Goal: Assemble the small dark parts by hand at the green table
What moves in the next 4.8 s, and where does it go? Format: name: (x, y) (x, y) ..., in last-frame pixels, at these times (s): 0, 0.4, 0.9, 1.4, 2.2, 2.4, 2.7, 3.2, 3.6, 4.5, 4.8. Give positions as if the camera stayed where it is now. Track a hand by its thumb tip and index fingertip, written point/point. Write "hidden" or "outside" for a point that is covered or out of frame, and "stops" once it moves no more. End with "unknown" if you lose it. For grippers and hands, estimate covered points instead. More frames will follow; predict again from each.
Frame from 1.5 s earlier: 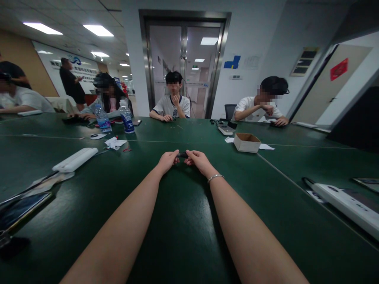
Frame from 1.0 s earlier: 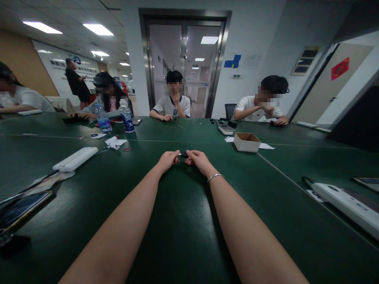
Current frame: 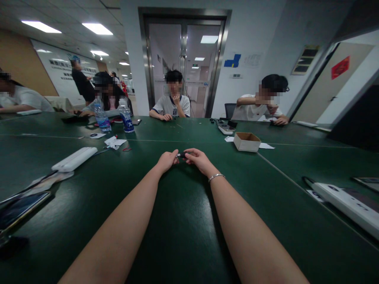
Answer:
left hand: (178, 149)/(175, 164) (178, 149)/(176, 163) (180, 152)/(179, 157) (179, 151)/(179, 160) (180, 150)/(180, 158) (180, 151)/(180, 157) (180, 152)/(180, 157) (181, 154)/(180, 157) (180, 152)/(180, 157) (180, 157)/(179, 155) (180, 151)/(179, 161)

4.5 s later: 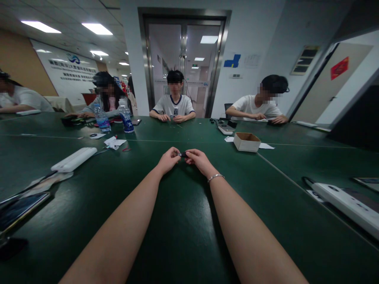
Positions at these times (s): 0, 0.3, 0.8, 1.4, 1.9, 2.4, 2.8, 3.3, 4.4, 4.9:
left hand: (180, 157)/(179, 155) (180, 152)/(179, 161) (178, 151)/(179, 160) (180, 151)/(180, 158) (179, 151)/(180, 159) (179, 151)/(180, 160) (181, 153)/(180, 157) (180, 152)/(180, 156) (180, 151)/(179, 157) (178, 149)/(178, 158)

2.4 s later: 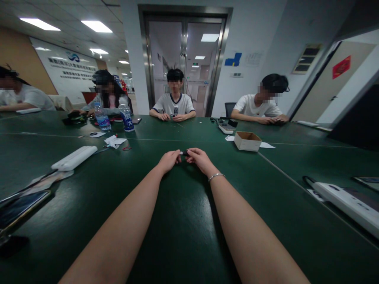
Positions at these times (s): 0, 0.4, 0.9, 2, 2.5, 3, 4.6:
left hand: (180, 150)/(180, 159) (182, 152)/(180, 156) (180, 151)/(180, 155) (181, 150)/(180, 156) (179, 148)/(179, 157) (180, 148)/(177, 161) (74, 208)/(70, 213)
right hand: (186, 151)/(186, 151) (186, 151)/(186, 151) (186, 151)/(186, 151) (186, 151)/(187, 151) (182, 158)/(185, 154) (181, 163)/(181, 156) unknown

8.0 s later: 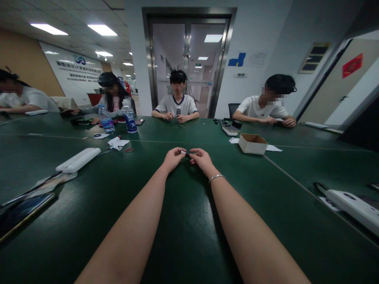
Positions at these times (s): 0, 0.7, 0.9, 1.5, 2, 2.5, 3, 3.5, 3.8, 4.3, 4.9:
left hand: (186, 154)/(186, 152) (186, 150)/(183, 153) (186, 149)/(183, 154) (183, 148)/(180, 161) (185, 152)/(184, 156) (185, 153)/(185, 154) (185, 151)/(183, 158) stops

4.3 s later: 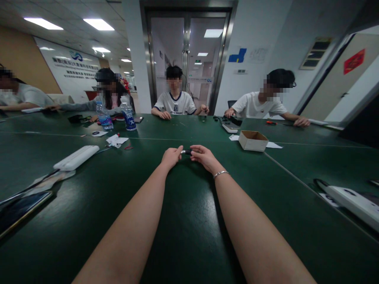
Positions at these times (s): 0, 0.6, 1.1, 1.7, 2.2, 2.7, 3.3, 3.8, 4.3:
left hand: (183, 146)/(180, 159) (184, 147)/(182, 156) (186, 152)/(184, 152) (184, 151)/(184, 150) (184, 151)/(184, 150) (184, 146)/(182, 157) (183, 148)/(183, 150) stops

